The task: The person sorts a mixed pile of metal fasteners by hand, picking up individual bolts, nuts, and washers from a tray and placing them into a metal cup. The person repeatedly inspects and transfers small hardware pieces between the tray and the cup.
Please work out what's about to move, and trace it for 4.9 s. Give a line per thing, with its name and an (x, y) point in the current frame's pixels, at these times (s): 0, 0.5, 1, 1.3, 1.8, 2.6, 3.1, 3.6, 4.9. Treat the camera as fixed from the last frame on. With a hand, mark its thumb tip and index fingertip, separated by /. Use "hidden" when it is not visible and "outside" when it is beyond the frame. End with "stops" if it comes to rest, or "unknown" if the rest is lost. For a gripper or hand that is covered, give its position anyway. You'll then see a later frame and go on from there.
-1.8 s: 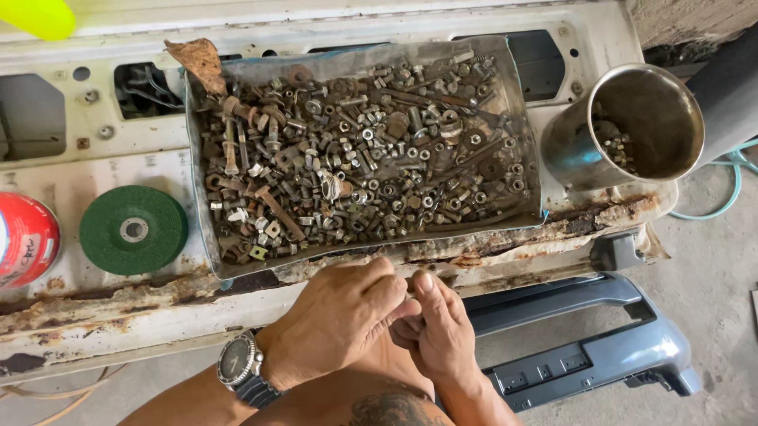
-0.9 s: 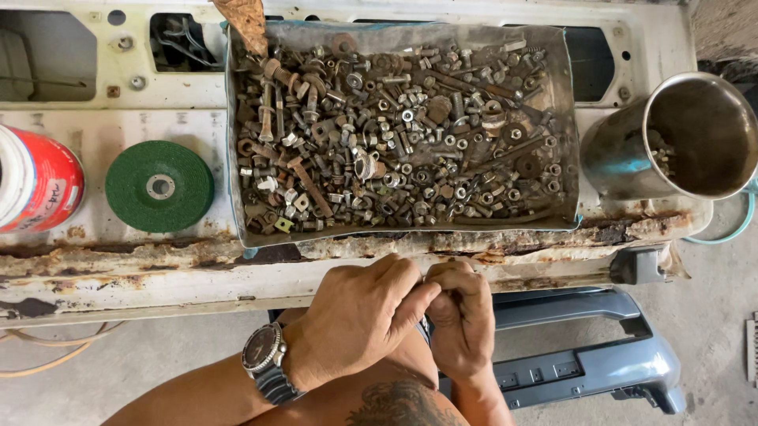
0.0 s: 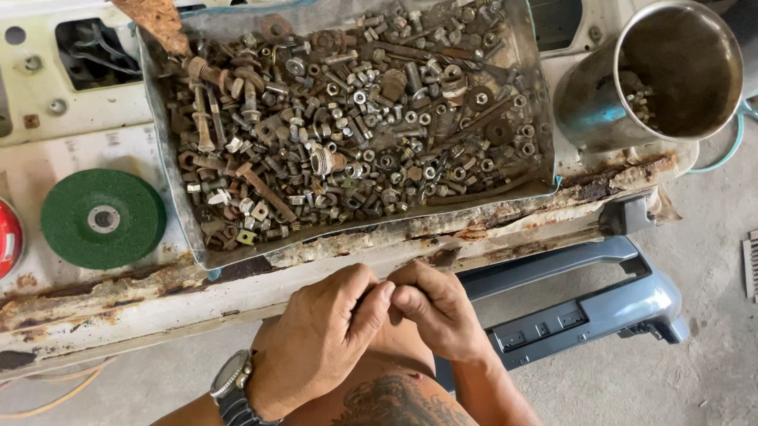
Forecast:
slim steel bolt: hidden (429, 254) (484, 238) (505, 225) (483, 217) (436, 231) (442, 236) (440, 236) (458, 226)
short steel bolt: hidden hidden (479, 288) (478, 273) (463, 273) hidden hidden hidden hidden
dark round washer: hidden hidden hidden hidden (347, 195) (313, 181) (321, 169) (351, 172) hidden
small shiny nut: hidden hidden hidden hidden (324, 235) (312, 216) (315, 207) hidden hidden
left hand: (384, 294)/(369, 298) (301, 240)/(329, 259) (385, 166)/(369, 165) (390, 167)/(373, 155) (338, 197)/(336, 199) (300, 181)/(306, 181) (321, 173)/(316, 171) (352, 176)/(337, 170) (464, 73)/(443, 100)
right hand: (399, 295)/(390, 294) (433, 263)/(434, 252) (499, 240)/(474, 240) (512, 230)/(492, 237) (494, 221)/(476, 236) (446, 241)/(425, 237) (455, 243)/(438, 246) (450, 246)/(434, 248) (470, 236)/(454, 234)

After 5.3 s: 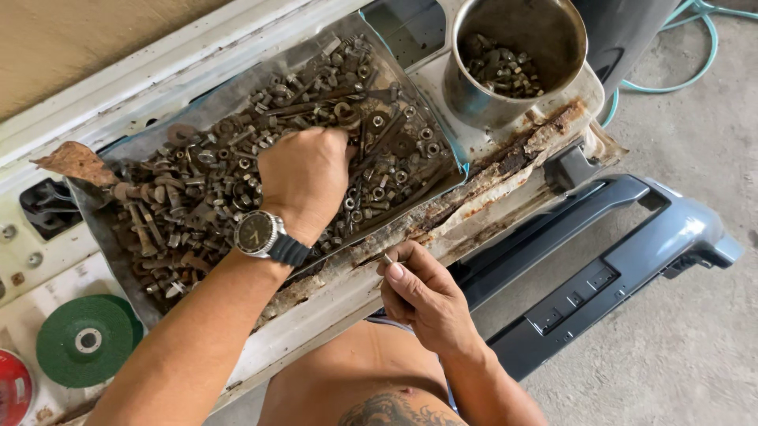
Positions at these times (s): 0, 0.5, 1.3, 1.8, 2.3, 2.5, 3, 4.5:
slim steel bolt: (388, 258) (392, 269) (298, 264) (312, 262) (389, 173) (368, 153) (359, 149) (263, 230)
silver hex nut: hidden (268, 178) (262, 256) (283, 251) hidden hidden hidden hidden
left hand: (333, 136)/(335, 163) (246, 186)/(270, 179) (242, 269)/(259, 248) (280, 262)/(285, 257) (177, 227)/(196, 167) (195, 256)/(234, 198) (185, 163)/(196, 173) (179, 236)/(203, 218)
right hand: (398, 265)/(387, 268) (402, 274)/(391, 269) (296, 276)/(294, 253) (321, 277)/(317, 252) (385, 182)/(390, 173) (369, 161)/(375, 153) (357, 155)/(365, 145) (269, 240)/(268, 215)

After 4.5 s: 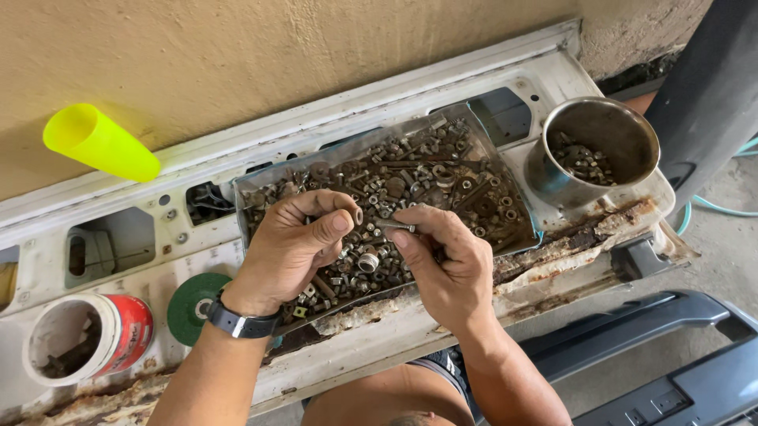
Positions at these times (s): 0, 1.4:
slim steel bolt: (396, 225) (340, 303)
rusty nut: (358, 215) (354, 296)
left hand: (340, 216)/(351, 211) (360, 317)/(340, 286)
right hand: (397, 233)/(402, 215) (381, 282)/(363, 298)

